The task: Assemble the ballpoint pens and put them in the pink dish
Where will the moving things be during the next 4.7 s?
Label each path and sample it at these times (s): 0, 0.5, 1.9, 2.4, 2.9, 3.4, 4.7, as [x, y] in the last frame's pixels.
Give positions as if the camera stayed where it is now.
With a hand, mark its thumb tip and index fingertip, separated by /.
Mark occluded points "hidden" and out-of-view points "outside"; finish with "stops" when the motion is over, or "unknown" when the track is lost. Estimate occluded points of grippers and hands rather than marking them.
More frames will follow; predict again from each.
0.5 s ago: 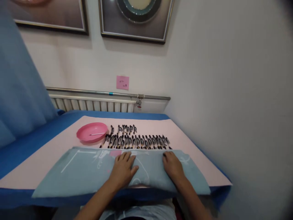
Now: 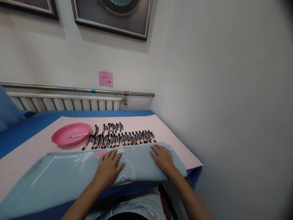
left hand: [123, 163]/[121, 154] [123, 163]/[121, 153] [68, 170]/[66, 165] [37, 176]/[38, 169] [36, 175]/[38, 170] [34, 170]/[35, 171] [65, 138]/[66, 135]
right hand: [151, 152]/[150, 147] [157, 148]/[157, 145] [157, 148]/[157, 145] [157, 148]/[157, 145] [157, 148]/[156, 145] [157, 148]/[157, 145] [138, 147]/[137, 142]

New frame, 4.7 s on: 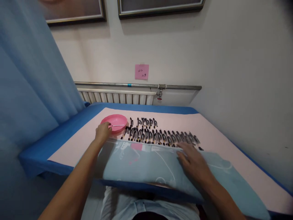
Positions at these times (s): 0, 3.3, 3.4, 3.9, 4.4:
left hand: [110, 127]/[110, 124] [151, 127]/[150, 130] [143, 121]/[142, 123] [125, 124]/[125, 123] [127, 122]/[126, 123]
right hand: [180, 152]/[177, 146] [152, 144]/[148, 146] [153, 144]/[147, 146] stops

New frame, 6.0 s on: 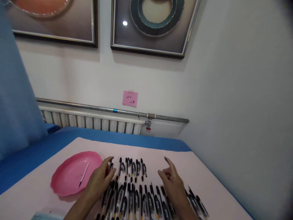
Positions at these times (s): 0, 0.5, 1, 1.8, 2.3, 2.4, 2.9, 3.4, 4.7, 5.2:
black and clear pen barrel: [111, 165] [111, 165] [111, 165] [111, 165] [112, 164] [113, 164] [124, 159] [155, 174] [144, 181] [136, 191]
black ink refill: hidden hidden hidden hidden hidden hidden hidden [113, 165] [123, 158] [121, 163]
left hand: [115, 168]/[114, 158] [111, 166]/[101, 146] [112, 166]/[103, 147] [114, 170]/[113, 169] [112, 167]/[109, 167] [112, 167]/[109, 166] [123, 163]/[121, 157] [126, 168]/[127, 165] [126, 159]/[125, 157] [123, 165]/[122, 162]
right hand: [161, 168]/[165, 157] [178, 166]/[197, 154] [174, 168]/[185, 154] [162, 171]/[161, 159] [161, 174]/[156, 166] [160, 174]/[155, 166] [155, 173]/[152, 168] [153, 170]/[150, 177] [140, 183]/[143, 192] [133, 194]/[137, 202]

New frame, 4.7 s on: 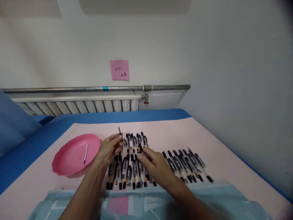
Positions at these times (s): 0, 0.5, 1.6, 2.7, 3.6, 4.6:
black and clear pen barrel: [143, 154] [136, 164] [136, 165] [143, 156] [140, 162] [139, 164]
black ink refill: [121, 136] [118, 141] [117, 141] [116, 145] hidden hidden
left hand: [123, 136]/[123, 134] [120, 142]/[119, 140] [122, 143]/[120, 141] [116, 146]/[116, 147] [124, 149]/[126, 144] [130, 151]/[128, 147]
right hand: [140, 156]/[144, 162] [134, 166]/[139, 172] [136, 167]/[137, 170] [140, 156]/[144, 162] [138, 162]/[135, 163] [138, 164]/[140, 170]

